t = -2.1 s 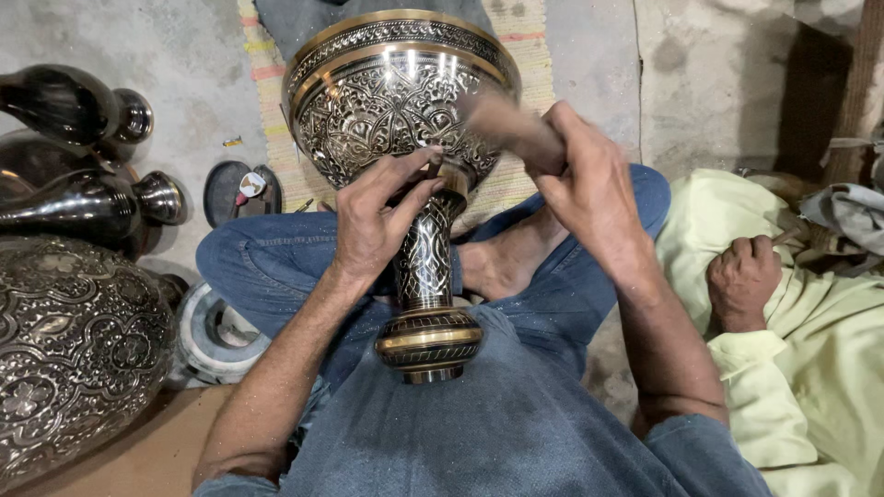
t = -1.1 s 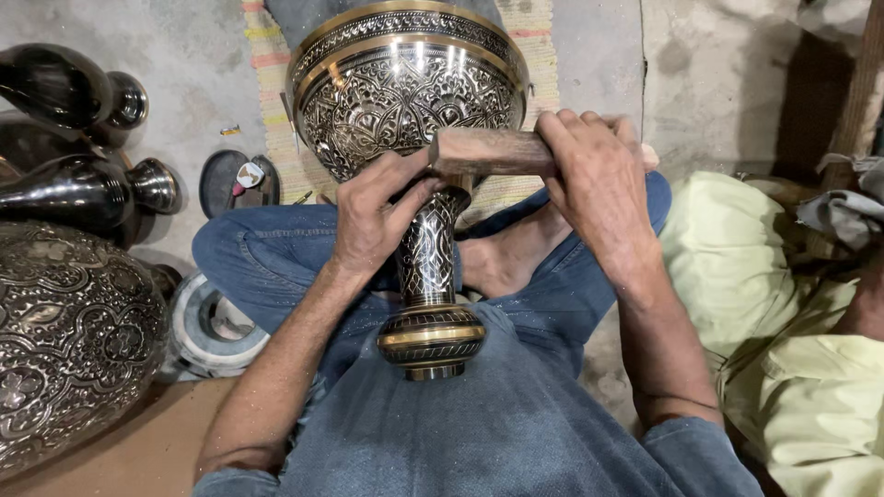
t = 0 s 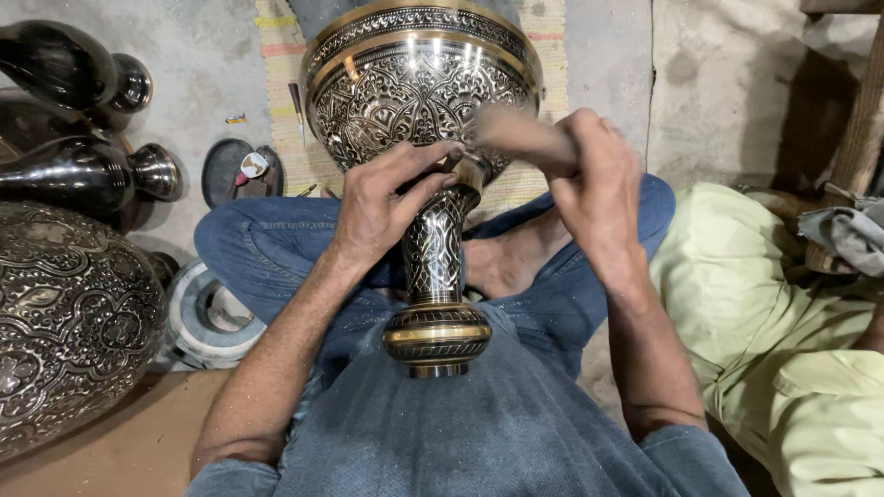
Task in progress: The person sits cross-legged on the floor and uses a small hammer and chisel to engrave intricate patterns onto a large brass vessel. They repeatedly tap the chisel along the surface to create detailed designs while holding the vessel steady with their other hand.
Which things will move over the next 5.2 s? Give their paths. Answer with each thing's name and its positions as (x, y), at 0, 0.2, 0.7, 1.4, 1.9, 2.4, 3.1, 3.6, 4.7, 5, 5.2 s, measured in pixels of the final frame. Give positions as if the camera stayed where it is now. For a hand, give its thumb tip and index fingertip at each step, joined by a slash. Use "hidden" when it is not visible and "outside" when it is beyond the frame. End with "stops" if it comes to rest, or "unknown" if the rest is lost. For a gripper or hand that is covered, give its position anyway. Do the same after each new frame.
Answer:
large engraved brass vase with gold bands: (427, 138) (425, 139) (426, 141) (427, 135) (421, 141) (422, 148) (426, 147) (424, 145) (431, 141) (436, 146) (438, 162)
wooden mallet stick: (541, 144) (542, 147) (538, 167) (533, 122) (494, 92) (500, 91) (515, 102) (505, 98) (524, 376) (541, 385) (567, 303)
small metal chisel: (450, 159) (451, 160) (441, 160) (428, 160) (405, 170) hidden hidden (412, 159) hidden hidden (365, 223)
left hand: (444, 183)/(446, 145) (444, 183)/(449, 144) (443, 186)/(448, 149) (435, 177)/(431, 151) (419, 182)/(403, 154) (421, 181)/(404, 157) (422, 178)/(404, 144) (422, 178)/(401, 145) (426, 245)/(451, 249) (406, 246)/(412, 230) (372, 231)/(369, 214)
right hand: (561, 167)/(568, 139) (562, 171)/(569, 143) (557, 193)/(561, 162) (547, 148)/(561, 122) (500, 108)/(492, 53) (516, 101)/(513, 66) (525, 94)/(524, 75) (536, 117)/(522, 69) (490, 379)/(500, 342) (478, 377)/(494, 351) (513, 330)/(524, 307)

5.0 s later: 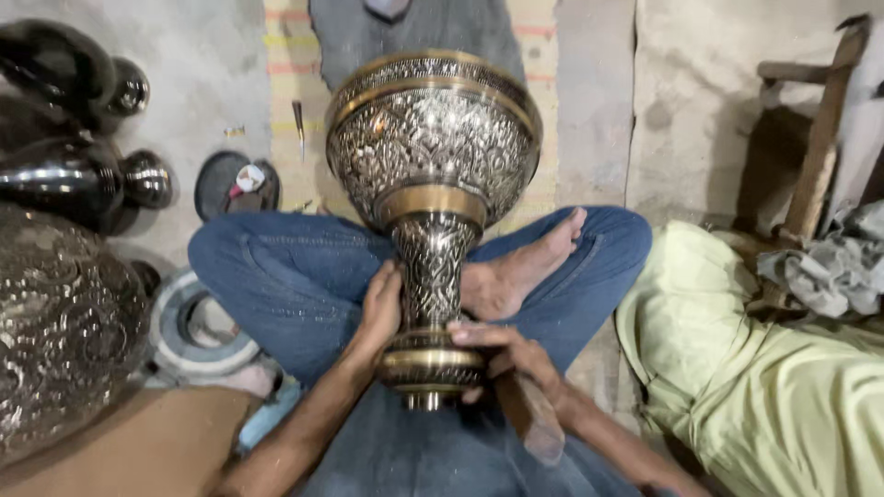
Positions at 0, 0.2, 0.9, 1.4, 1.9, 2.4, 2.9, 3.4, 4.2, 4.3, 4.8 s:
wooden mallet stick: (526, 407) (551, 331) (508, 157) (526, 143) (521, 160) (522, 164) (515, 152) (511, 117) (511, 173) (509, 158) (509, 155)
small metal chisel: hidden (364, 248) (434, 200) (432, 200) (432, 204) (432, 206) (435, 195) (434, 196) (430, 210) (431, 199) (428, 197)
left hand: (398, 273)/(403, 259) (370, 256)/(368, 240) (445, 215)/(436, 191) (442, 214)/(431, 186) (443, 214)/(434, 185) (442, 211)/(432, 186) (442, 211)/(434, 186) (442, 210)/(434, 187) (442, 216)/(434, 191) (440, 217)/(429, 185) (438, 214)/(421, 190)
right hand: (467, 399)/(484, 374) (502, 355)/(512, 333) (520, 180)/(509, 134) (524, 150)/(528, 120) (529, 165)/(525, 128) (531, 168)/(524, 135) (519, 170)/(520, 136) (521, 175)/(522, 139) (530, 174)/(520, 149) (527, 173)/(525, 143) (524, 173)/(514, 135)

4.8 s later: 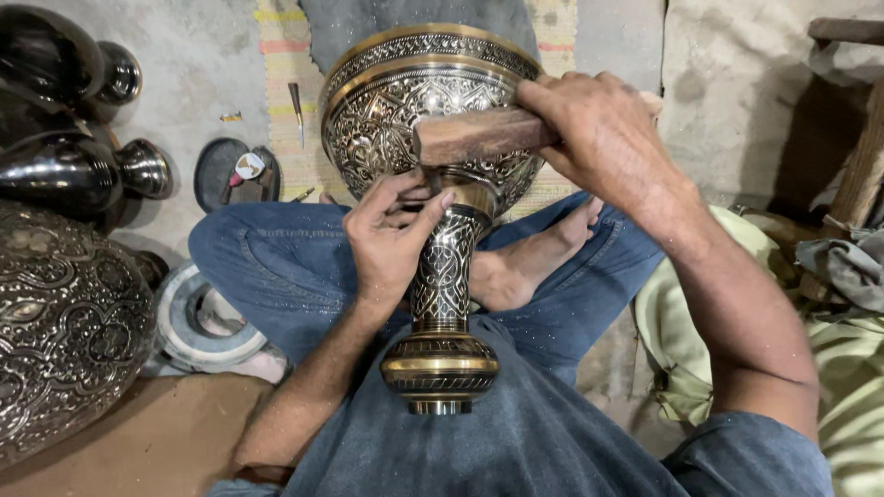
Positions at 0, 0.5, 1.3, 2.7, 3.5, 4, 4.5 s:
wooden mallet stick: (525, 128) (532, 132) (531, 80) (523, 151) (530, 104) (517, 142) (526, 159)
right hand: (542, 149)/(530, 105) (545, 141)/(535, 100) (538, 153)/(528, 97) (532, 163)/(525, 117) (536, 169)/(526, 130) (532, 170)/(527, 131) (541, 170)/(530, 141)

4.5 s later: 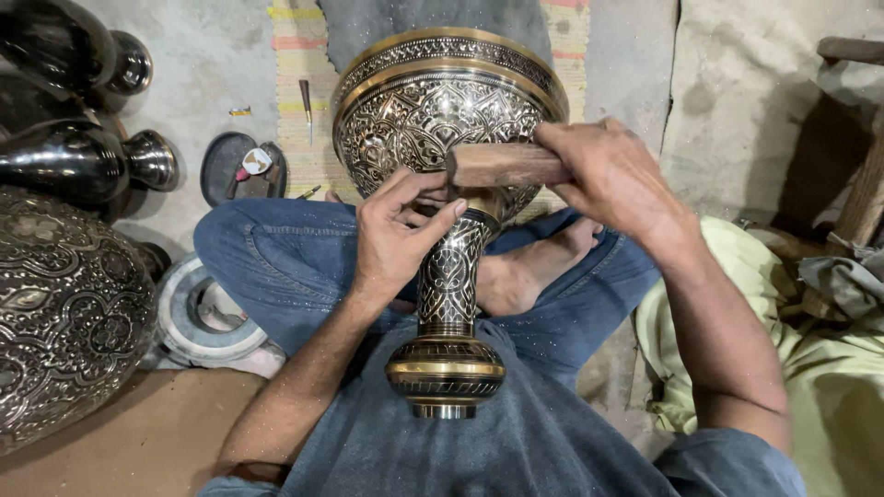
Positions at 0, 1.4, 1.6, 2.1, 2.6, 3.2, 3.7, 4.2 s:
wooden mallet stick: (539, 164) (551, 126) (545, 140) (537, 164) (541, 142) (539, 161) (556, 111) (538, 150)
right hand: (553, 176)/(544, 146) (548, 179)/(546, 142) (549, 183)/(556, 152) (559, 184)/(562, 144) (555, 158)/(554, 120) (561, 177)/(555, 135) (558, 134)/(567, 123) (547, 171)/(544, 138)

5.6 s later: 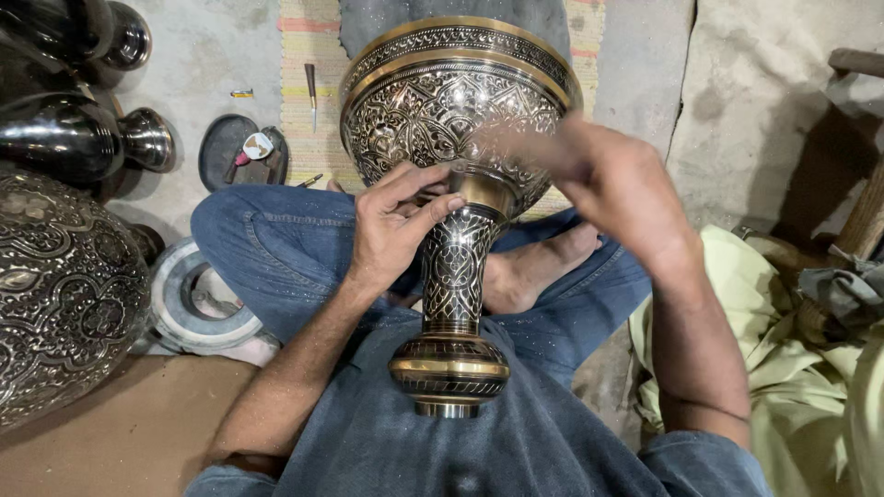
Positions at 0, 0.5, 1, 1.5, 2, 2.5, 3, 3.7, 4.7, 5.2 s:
wooden mallet stick: (550, 149) (545, 162) (548, 146) (570, 110) (550, 156) (548, 148) (562, 130) (547, 161) (541, 150) (606, 77)
left hand: (456, 206)/(450, 170) (454, 207)/(448, 168) (452, 203)/(443, 168) (453, 201)/(444, 166) (451, 200)/(444, 167) (452, 199)/(444, 164) (452, 203)/(442, 168) (447, 201)/(437, 164) stops
right hand: (568, 179)/(568, 142) (564, 180)/(566, 131) (564, 160)/(564, 129) (571, 134)/(579, 114) (565, 158)/(564, 126) (561, 170)/(567, 139) (568, 169)/(566, 136) (569, 171)/(565, 133) (557, 170)/(552, 128) (560, 109)/(580, 95)

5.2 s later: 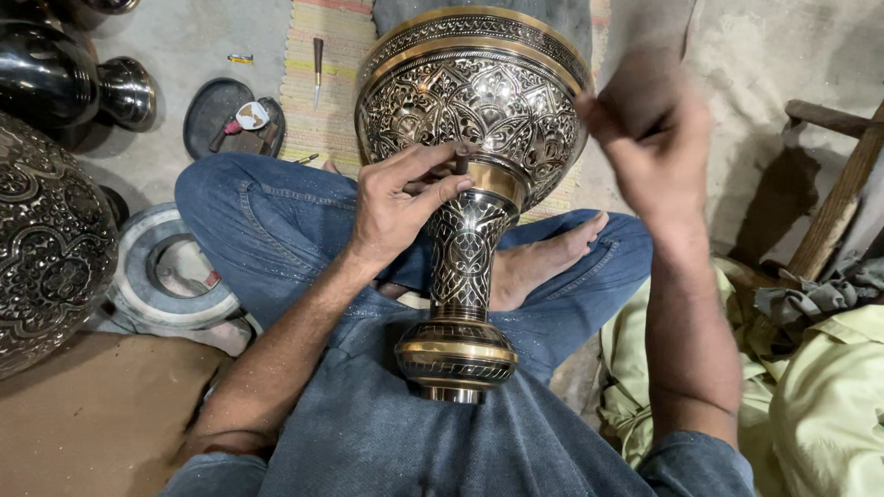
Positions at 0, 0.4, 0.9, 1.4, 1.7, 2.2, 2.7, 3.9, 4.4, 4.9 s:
wooden mallet stick: (638, 90) (602, 95) (563, 138) (566, 135) (567, 146) (568, 137) (583, 122) (556, 156) (551, 112) (611, 104)
small metal chisel: (461, 163) (462, 160) (459, 165) (463, 163) (461, 168) (461, 167) (460, 169) (442, 170) (433, 166) (374, 160)
left hand: (464, 185)/(461, 147) (466, 183)/(459, 145) (463, 185)/(459, 147) (463, 183)/(460, 145) (462, 185)/(457, 147) (457, 187)/(459, 150) (455, 190)/(457, 154) (442, 185)/(439, 151) (445, 185)/(439, 152) (391, 172)/(381, 143)
right hand: (589, 114)/(610, 103) (582, 135)/(600, 117) (581, 145)/(592, 113) (582, 157)/(596, 118) (585, 162)/(593, 117) (581, 168)/(596, 128) (584, 169)/(591, 137) (578, 159)/(578, 126) (568, 117)/(569, 87) (568, 144)/(603, 123)

